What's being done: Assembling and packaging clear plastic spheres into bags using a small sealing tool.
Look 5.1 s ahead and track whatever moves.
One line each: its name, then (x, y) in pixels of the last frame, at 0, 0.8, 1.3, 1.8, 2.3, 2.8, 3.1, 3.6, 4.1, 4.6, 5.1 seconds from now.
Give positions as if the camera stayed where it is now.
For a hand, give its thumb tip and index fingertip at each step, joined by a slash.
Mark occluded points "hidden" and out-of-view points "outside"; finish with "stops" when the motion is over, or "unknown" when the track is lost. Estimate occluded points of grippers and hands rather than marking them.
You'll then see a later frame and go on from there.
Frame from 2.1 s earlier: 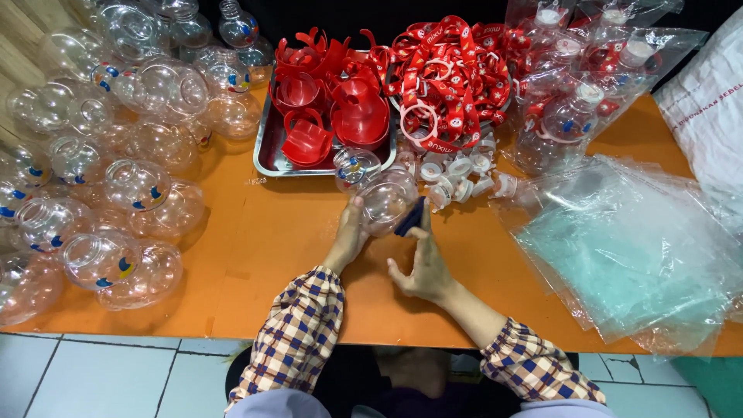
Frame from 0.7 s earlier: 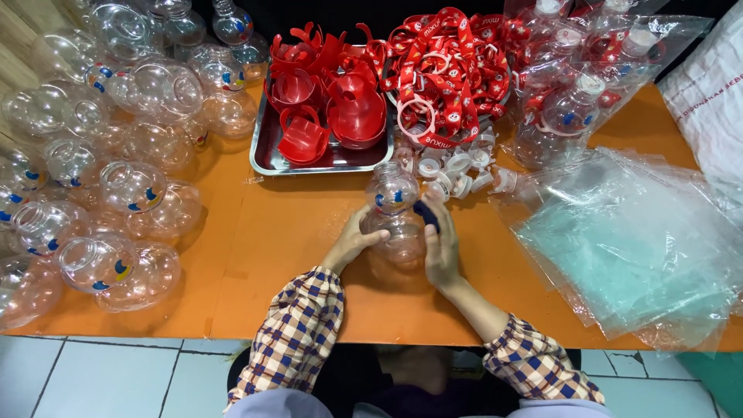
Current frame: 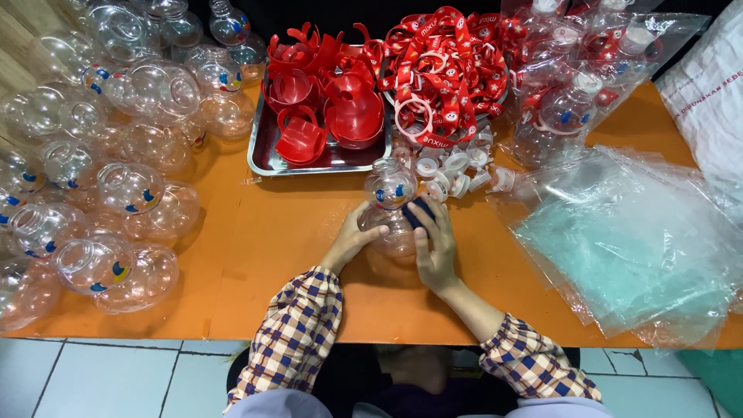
clear snowman-shaped plastic bottle: (391, 212) (393, 209) (391, 207) (390, 203) (387, 199) (384, 194) (385, 198) (384, 194) (393, 213) stops
small dark blue cloth pad: (417, 212) (424, 207) (422, 205) (421, 204) (405, 216) (380, 232) (423, 206) (388, 222) (427, 206) (416, 216) (423, 209)
left hand: (392, 231)/(390, 203) (382, 232)/(380, 203) (386, 228)/(385, 197) (384, 225)/(382, 195) (379, 219)/(376, 191) (365, 197)/(378, 182) (369, 200)/(384, 186) (364, 193)/(385, 187) (366, 202)/(386, 195) (375, 207)/(378, 186) (372, 208)/(377, 191)
right hand: (420, 229)/(409, 205) (427, 224)/(419, 197) (425, 223)/(418, 194) (425, 222)/(418, 193) (397, 243)/(387, 218) (377, 257)/(362, 242) (416, 227)/(418, 195) (380, 248)/(369, 228) (430, 222)/(427, 192) (411, 235)/(409, 206) (425, 219)/(416, 198)

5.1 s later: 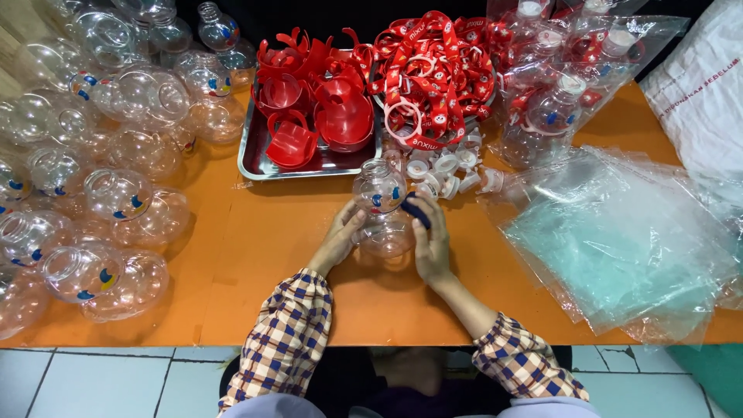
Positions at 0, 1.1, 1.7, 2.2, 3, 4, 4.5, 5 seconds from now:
clear snowman-shaped plastic bottle: (383, 210) (382, 206) (381, 203) (377, 201) (376, 200) (372, 197) (374, 210) (385, 195)
small dark blue cloth pad: (416, 210) (390, 232) (380, 232) (414, 207) (413, 211) (400, 216) (412, 214) (426, 208)
left hand: (365, 210)/(370, 193) (366, 209)/(371, 191) (365, 206)/(366, 186) (366, 205)/(368, 188) (361, 204)/(365, 190) (353, 194)/(368, 190) (365, 216)/(365, 194) (377, 228)/(367, 187)
right hand: (417, 220)/(408, 200) (376, 261)/(372, 231) (370, 260)/(360, 237) (399, 231)/(413, 193) (398, 235)/(413, 195) (394, 240)/(389, 215) (392, 244)/(411, 196) (419, 220)/(428, 190)

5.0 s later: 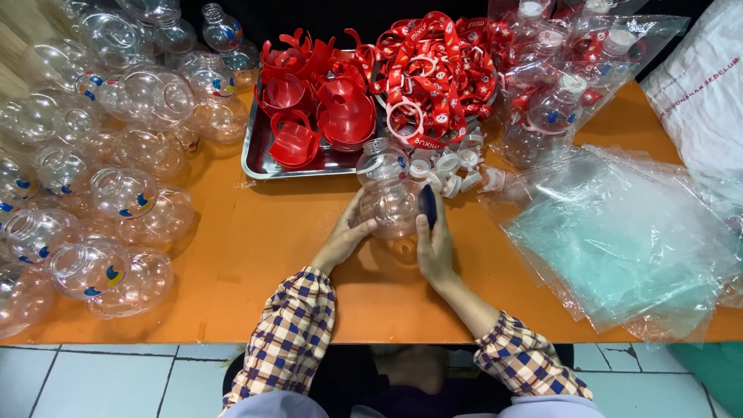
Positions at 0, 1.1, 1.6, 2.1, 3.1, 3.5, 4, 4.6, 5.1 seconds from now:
clear snowman-shaped plastic bottle: (387, 193) (393, 201) (399, 206) (395, 201) (392, 199) (391, 197) (389, 195) (386, 193) (383, 192)
small dark blue cloth pad: (427, 206) (410, 217) (428, 198) (394, 221) (420, 206) (429, 203) (427, 204) (414, 205) (388, 224)
left hand: (378, 225)/(369, 185) (386, 236)/(379, 196) (382, 233)/(378, 197) (384, 230)/(376, 191) (379, 224)/(374, 191) (379, 221)/(377, 194) (375, 219)/(373, 194) (373, 214)/(376, 196) (367, 205)/(370, 198)
right hand: (420, 217)/(429, 188) (399, 236)/(394, 214) (441, 207)/(429, 191) (387, 244)/(377, 223) (414, 228)/(415, 196) (425, 222)/(428, 188) (420, 222)/(426, 190) (413, 230)/(410, 200) (380, 249)/(367, 232)

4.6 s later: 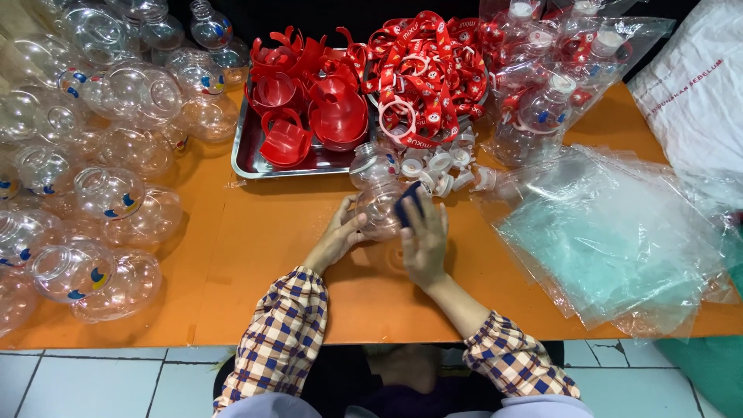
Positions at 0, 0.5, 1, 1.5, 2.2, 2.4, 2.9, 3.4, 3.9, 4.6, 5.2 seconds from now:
clear snowman-shaped plastic bottle: (378, 193) (376, 191) (373, 192) (376, 194) (377, 196) (380, 202) (377, 202) (371, 196) (376, 194) (386, 207) (386, 202)
small dark blue cloth pad: (407, 204) (381, 224) (371, 226) (415, 200) (406, 206) (420, 205) (411, 204) (399, 219) (420, 207) (414, 206) (412, 208)
left hand: (366, 213)/(368, 196) (360, 205)/(363, 198) (356, 201)/(374, 193) (346, 197)/(386, 203) (377, 224)/(375, 201) (372, 233)/(370, 207) (384, 247)/(368, 201) (383, 245)/(362, 200) (375, 239)/(361, 188) (386, 251)/(375, 196) (387, 250)/(374, 196)
right hand: (406, 229)/(403, 200) (373, 249)/(360, 232) (367, 259)/(357, 236) (394, 233)/(419, 193) (392, 237)/(399, 198) (410, 233)/(420, 189) (414, 228)/(408, 195) (385, 247)/(388, 218) (412, 228)/(424, 196) (413, 229)/(408, 200) (415, 228)/(404, 203)

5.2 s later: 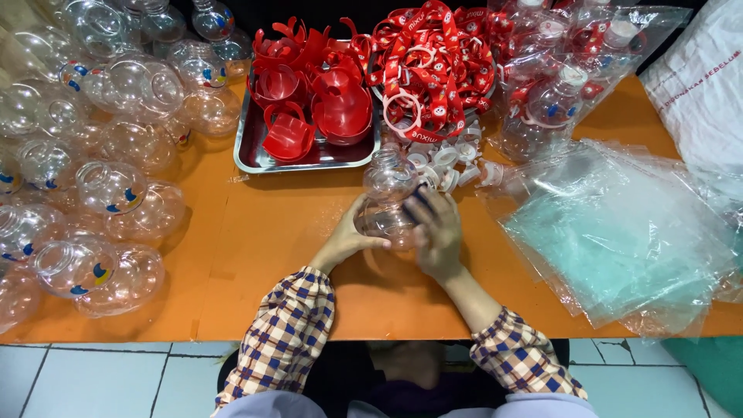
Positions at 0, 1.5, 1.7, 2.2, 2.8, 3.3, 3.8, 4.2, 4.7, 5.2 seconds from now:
clear snowman-shaped plastic bottle: (390, 199) (373, 195) (373, 192) (377, 195) (378, 188) (384, 200) (379, 188) (375, 187) stops
small dark blue cloth pad: (417, 206) (412, 199) (398, 207) (406, 201) (378, 217) (428, 199) (378, 214) (376, 217) (373, 223) (401, 203)
left hand: (390, 247)/(378, 192) (358, 217)/(369, 180) (352, 211)/(364, 181) (342, 185)/(391, 192) (362, 196)/(384, 202) (375, 209)/(394, 213) (360, 196)/(392, 193) (345, 191)/(388, 194) (316, 181)/(386, 191) (319, 183)/(389, 197)
right hand: (420, 226)/(408, 200) (412, 225)/(410, 194) (390, 239)/(383, 215) (392, 233)/(397, 200) (371, 248)/(362, 224) (424, 222)/(431, 185) (373, 242)/(360, 221) (375, 237)/(361, 225) (376, 245)/(358, 234) (378, 250)/(392, 207)

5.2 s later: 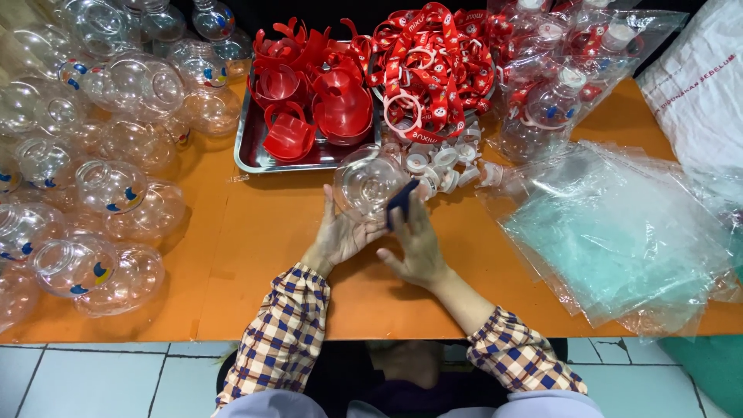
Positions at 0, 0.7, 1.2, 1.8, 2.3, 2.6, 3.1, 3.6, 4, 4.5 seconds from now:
clear snowman-shaped plastic bottle: (371, 186) (377, 190) (376, 192) (375, 193) (369, 188) (389, 209) (382, 196) (384, 201) (387, 207) (367, 189)
small dark blue cloth pad: (401, 203) (377, 219) (405, 202) (405, 210) (392, 213) (430, 200) (389, 226) (406, 217) (426, 199) (406, 205)
left hand: (319, 183)/(388, 197) (340, 187)/(388, 193) (338, 189)/(388, 196) (331, 190)/(381, 194) (322, 189)/(379, 193) (358, 211)/(395, 207) (369, 217)/(388, 203) (370, 226)/(383, 198) (373, 227)/(382, 196) (329, 194)/(377, 189)
right hand: (377, 250)/(392, 207) (368, 259)/(359, 229) (396, 234)/(396, 199) (392, 232)/(395, 208) (379, 248)/(381, 214) (423, 227)/(435, 189) (387, 249)/(372, 232) (395, 255)/(393, 215) (433, 220)/(426, 192) (372, 246)/(397, 202)

